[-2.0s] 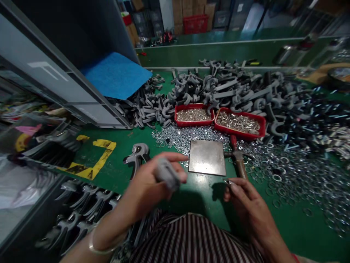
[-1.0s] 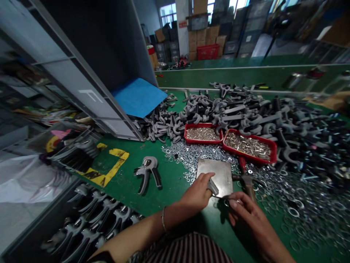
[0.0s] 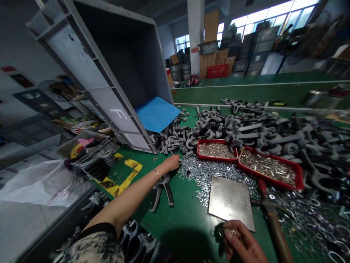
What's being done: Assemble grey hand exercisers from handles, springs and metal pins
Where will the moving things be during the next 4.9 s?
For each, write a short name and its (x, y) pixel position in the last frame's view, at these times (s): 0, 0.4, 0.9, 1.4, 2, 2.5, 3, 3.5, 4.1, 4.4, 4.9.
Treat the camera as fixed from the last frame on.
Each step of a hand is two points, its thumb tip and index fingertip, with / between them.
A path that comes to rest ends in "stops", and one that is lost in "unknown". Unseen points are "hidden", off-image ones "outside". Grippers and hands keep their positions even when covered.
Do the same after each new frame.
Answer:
grey hand exerciser body: (183, 166) (190, 170) (218, 216) (215, 214) (212, 210) (218, 203) outside (225, 211) (226, 209) (223, 209) (226, 213)
metal spring with black adjuster: (225, 231) (235, 218) (241, 226) (240, 225) (244, 220) (239, 218) (240, 212) (255, 224) (246, 221) (244, 218) (246, 221)
left hand: (181, 164)/(180, 161) (202, 174)/(201, 174) (238, 223)/(234, 222) (235, 217)/(233, 218) (223, 222)/(221, 206) (223, 211)/(222, 198) outside (230, 220)/(228, 203) (231, 219)/(228, 202) (229, 217)/(224, 201) (231, 221)/(226, 206)
right hand: (225, 229)/(221, 230) (242, 214)/(239, 218) (245, 221)/(244, 230) (245, 221)/(242, 228) (248, 219)/(246, 216) (246, 217)/(246, 212) (241, 208)/(241, 207) (258, 228)/(254, 223) (251, 222)/(251, 216) (245, 223)/(244, 215) (244, 220)/(244, 215)

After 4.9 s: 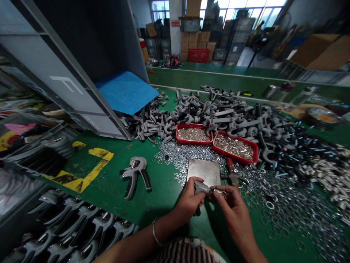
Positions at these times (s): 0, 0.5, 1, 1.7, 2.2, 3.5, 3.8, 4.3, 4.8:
grey hand exerciser body: (201, 188) (211, 208) (205, 186) (200, 186) (198, 179) (201, 179) (205, 183) (200, 183) (200, 184)
metal spring with black adjuster: (217, 192) (215, 193) (208, 177) (201, 181) (198, 172) (198, 170) (203, 174) (199, 177) (199, 178)
left hand: (205, 195)/(202, 183) (218, 205)/(221, 202) (217, 183)/(214, 188) (206, 185)/(206, 185) (206, 177)/(205, 179) (207, 174)/(208, 179) (210, 179)/(208, 183) (205, 182)/(203, 187) (204, 181)/(204, 185)
right hand: (215, 192)/(216, 188) (212, 190)/(212, 190) (278, 244)/(273, 244) (213, 195)/(210, 197) (208, 197)/(205, 181) (221, 197)/(217, 188) (218, 194)/(215, 197) (211, 200)/(208, 198) (209, 200)/(208, 205)

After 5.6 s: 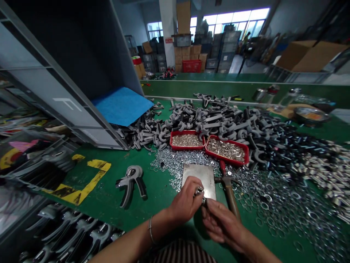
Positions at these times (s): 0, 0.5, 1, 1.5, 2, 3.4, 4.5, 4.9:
grey hand exerciser body: (199, 193) (205, 177) (198, 175) (198, 175) (198, 174) (200, 178) (178, 157) (196, 189)
metal spring with black adjuster: (199, 190) (208, 176) (207, 173) (207, 173) (207, 173) (207, 173) hidden hidden
grey and black handle: hidden hidden hidden hidden hidden hidden (203, 199) (207, 223)
wooden-handled hammer: (230, 195) (230, 195) (234, 198) (232, 194) (232, 194) (222, 168) (231, 189) (231, 189)
left hand: (202, 191)/(204, 191) (207, 180)/(204, 177) (223, 149)/(220, 146) (217, 144)/(220, 145) (199, 162)/(199, 162) (204, 187)/(198, 157) (183, 162)/(185, 159) (197, 185)/(203, 192)
right hand: (206, 198)/(204, 212) (210, 195)/(208, 199) (234, 222)/(234, 209) (229, 201)/(227, 197) (230, 202)/(225, 198) (221, 182)/(218, 172) (211, 179)/(208, 185) (209, 194)/(208, 194)

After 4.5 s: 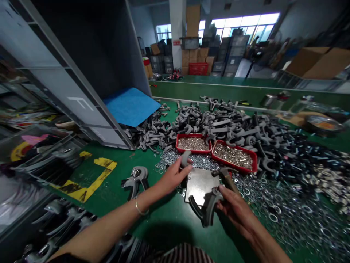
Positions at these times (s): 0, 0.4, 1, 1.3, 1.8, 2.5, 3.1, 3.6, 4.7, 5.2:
grey hand exerciser body: (185, 161) (203, 196) (209, 205) (208, 206) (212, 217) (194, 179) (207, 183) stops
grey and black handle: (210, 207) (215, 233) (214, 241) (214, 238) (205, 224) (198, 211) (198, 199) stops
left hand: (191, 167)/(192, 164) (205, 192)/(211, 200) (212, 209)/(211, 207) (209, 214)/(208, 205) (217, 241)/(213, 210) (199, 182)/(194, 176) (223, 159)/(222, 159) (226, 157)/(224, 154) (193, 169)/(196, 170) (206, 179)/(202, 181)
right hand: (219, 187)/(215, 192) (217, 203)/(215, 203) (219, 216)/(215, 210) (220, 222)/(215, 216) (218, 227)/(209, 221) (203, 233)/(199, 215) (255, 178)/(252, 173) (229, 155)/(228, 156) (217, 179)/(218, 181) (227, 183)/(231, 181)

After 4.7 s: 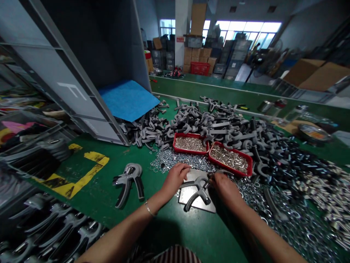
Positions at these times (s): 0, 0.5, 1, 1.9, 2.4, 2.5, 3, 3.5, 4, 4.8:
grey hand exerciser body: (200, 186) (202, 187) (202, 193) (196, 186) (196, 185) (196, 185) (194, 184) (191, 186) (194, 184) (195, 185)
wooden-handled hammer: hidden (224, 179) (225, 190) (238, 214) stops
red-handled screwdriver: hidden hidden hidden (224, 177) (236, 175) (235, 172) (213, 173) (198, 170) (217, 177) (220, 168)
left hand: (189, 170)/(192, 171) (201, 180)/(197, 182) (204, 187)/(200, 187) (191, 183)/(192, 172) (193, 196)/(194, 183) (193, 196)/(192, 182) stops
right hand: (212, 180)/(213, 182) (221, 185)/(226, 183) (229, 197)/(231, 202) (238, 188)/(238, 192) (232, 179)/(235, 177) (226, 178)/(228, 176) (204, 175)/(204, 174) (193, 175)/(195, 177) (207, 180)/(207, 179) (217, 178)/(219, 182)

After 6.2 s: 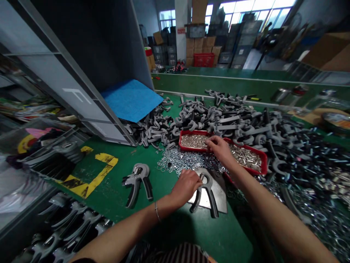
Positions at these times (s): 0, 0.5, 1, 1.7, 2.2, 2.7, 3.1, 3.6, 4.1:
wooden-handled hammer: (251, 215) (251, 215) (251, 215) (251, 215) (255, 224) (240, 209) (223, 193) (236, 200) (238, 200)
left hand: (203, 185)/(201, 185) (203, 188)/(203, 186) (204, 186)/(202, 187) (190, 167)/(194, 166) (193, 142)/(192, 142) (189, 140)/(191, 142) (191, 153)/(193, 154) (199, 171)/(200, 173) (200, 171)/(200, 174)
right hand: (207, 140)/(207, 142) (213, 185)/(213, 188) (210, 186)/(208, 188) (204, 184)/(202, 189) (254, 236)/(256, 228) (247, 230)/(242, 216) (228, 205)/(226, 210) (236, 212)/(232, 219) (237, 211)/(232, 217)

